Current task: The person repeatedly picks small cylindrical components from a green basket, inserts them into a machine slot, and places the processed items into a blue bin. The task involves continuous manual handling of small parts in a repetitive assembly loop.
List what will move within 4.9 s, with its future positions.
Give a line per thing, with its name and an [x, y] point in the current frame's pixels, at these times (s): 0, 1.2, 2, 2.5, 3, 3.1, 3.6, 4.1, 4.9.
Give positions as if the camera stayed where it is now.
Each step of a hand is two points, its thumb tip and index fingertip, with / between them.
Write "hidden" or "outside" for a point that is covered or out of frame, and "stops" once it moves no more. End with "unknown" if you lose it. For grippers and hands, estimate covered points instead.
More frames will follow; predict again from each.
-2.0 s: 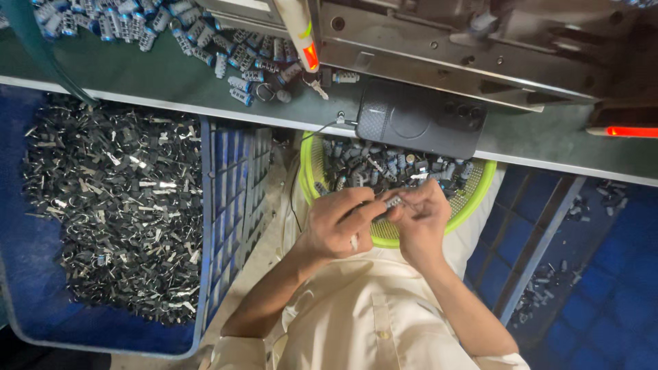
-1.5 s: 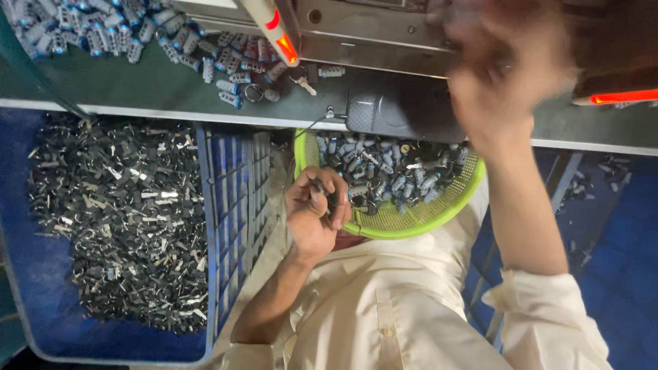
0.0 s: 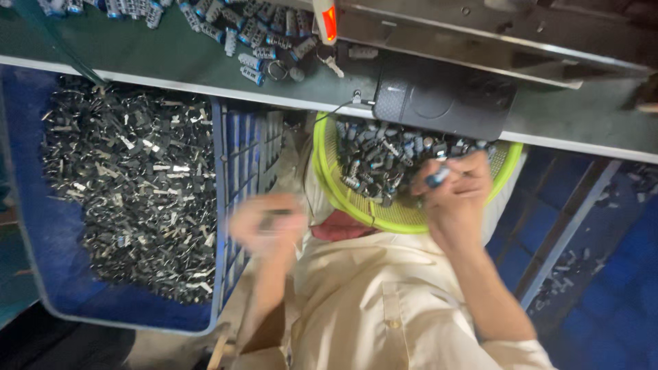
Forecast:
grey lock cylinder with blue cap: hidden [371, 196] [403, 188] hidden hidden hidden hidden hidden hidden
bunch of black-headed keys: [273, 218] [341, 197] [363, 204] hidden hidden hidden hidden hidden hidden
left hand: [274, 193]/[267, 187] [353, 194]/[341, 178] [351, 233]/[356, 223] [371, 200]/[377, 185] [372, 193]/[377, 184] [369, 195]/[373, 188] [368, 186]/[373, 176] [370, 204]/[365, 196] [388, 200]/[399, 187]
right hand: [442, 163]/[460, 160] [378, 205]/[375, 193] [401, 188]/[413, 178] [517, 28]/[521, 37] [530, 86]/[517, 82] [498, 131]/[488, 130] [401, 201]/[394, 185] [383, 199]/[378, 180] [423, 204]/[429, 199]

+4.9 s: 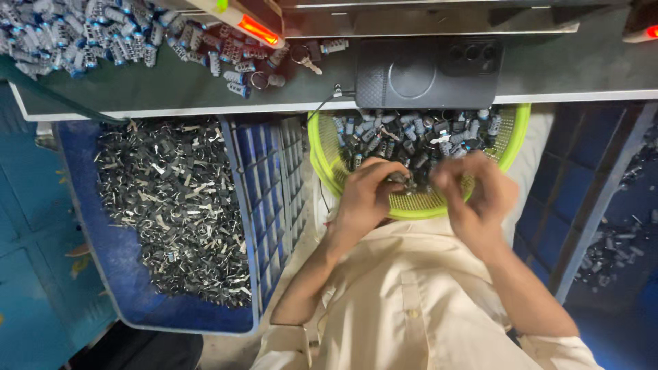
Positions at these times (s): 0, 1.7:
bunch of keys with lock cylinders: [401, 181] [347, 178]
left hand: [397, 186]/[405, 170] [349, 167]/[341, 163]
right hand: [433, 184]/[436, 178] outside

